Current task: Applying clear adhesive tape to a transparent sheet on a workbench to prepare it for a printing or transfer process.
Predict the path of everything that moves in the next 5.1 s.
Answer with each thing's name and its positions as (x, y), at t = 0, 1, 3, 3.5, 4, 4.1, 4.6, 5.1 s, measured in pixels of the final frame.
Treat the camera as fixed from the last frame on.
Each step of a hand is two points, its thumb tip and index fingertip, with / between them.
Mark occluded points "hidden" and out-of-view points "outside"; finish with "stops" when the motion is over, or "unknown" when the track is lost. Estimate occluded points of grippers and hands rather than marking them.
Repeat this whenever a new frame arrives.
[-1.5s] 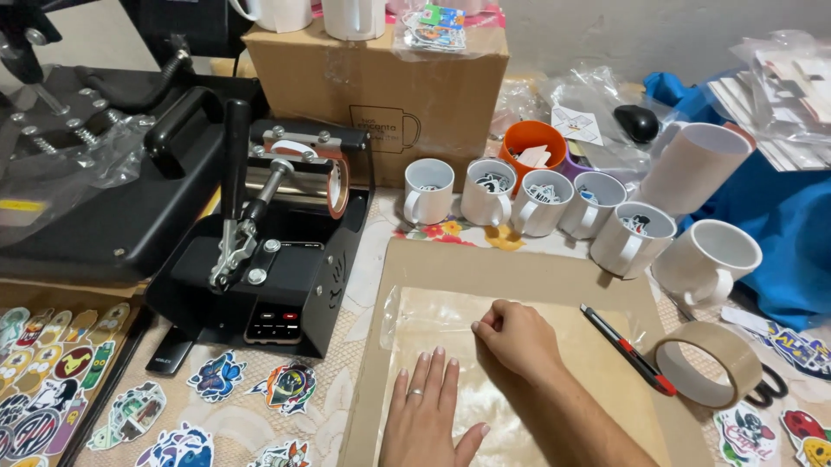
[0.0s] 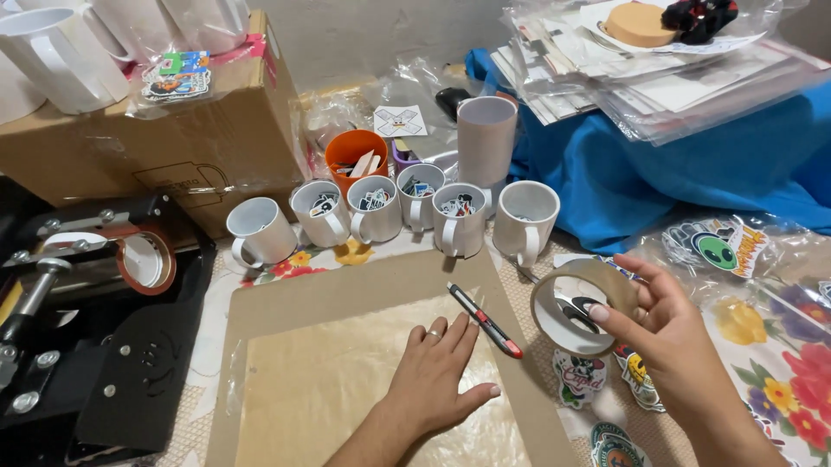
roll of clear packing tape: (584, 307) (584, 353) hidden hidden hidden (602, 424) (549, 384) (533, 385)
left hand: (497, 387)/(474, 328) (446, 344)/(451, 328) unknown
right hand: (596, 310)/(613, 258) (616, 375)/(607, 303) unknown

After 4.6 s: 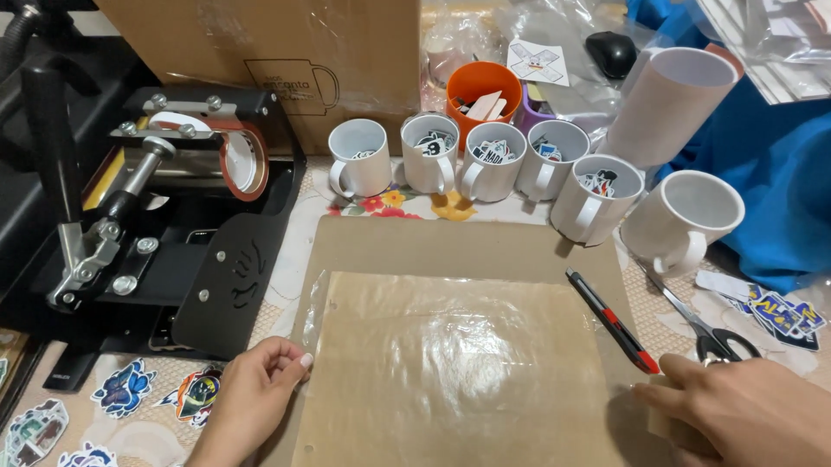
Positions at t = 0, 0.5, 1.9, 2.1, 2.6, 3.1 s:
roll of clear packing tape: (675, 415) (643, 405) (633, 406) (626, 396) (641, 400) (661, 396)
left hand: (304, 358)/(306, 369) (291, 348)/(288, 357) (424, 427)/(373, 336) (464, 436)/(406, 338) (517, 451)/(491, 365) outside/(578, 394)
right hand: (664, 436)/(638, 399) (626, 443)/(622, 390) (618, 429)/(612, 397) (601, 404)/(625, 413) (622, 419)/(606, 385) (672, 439)/(634, 335)

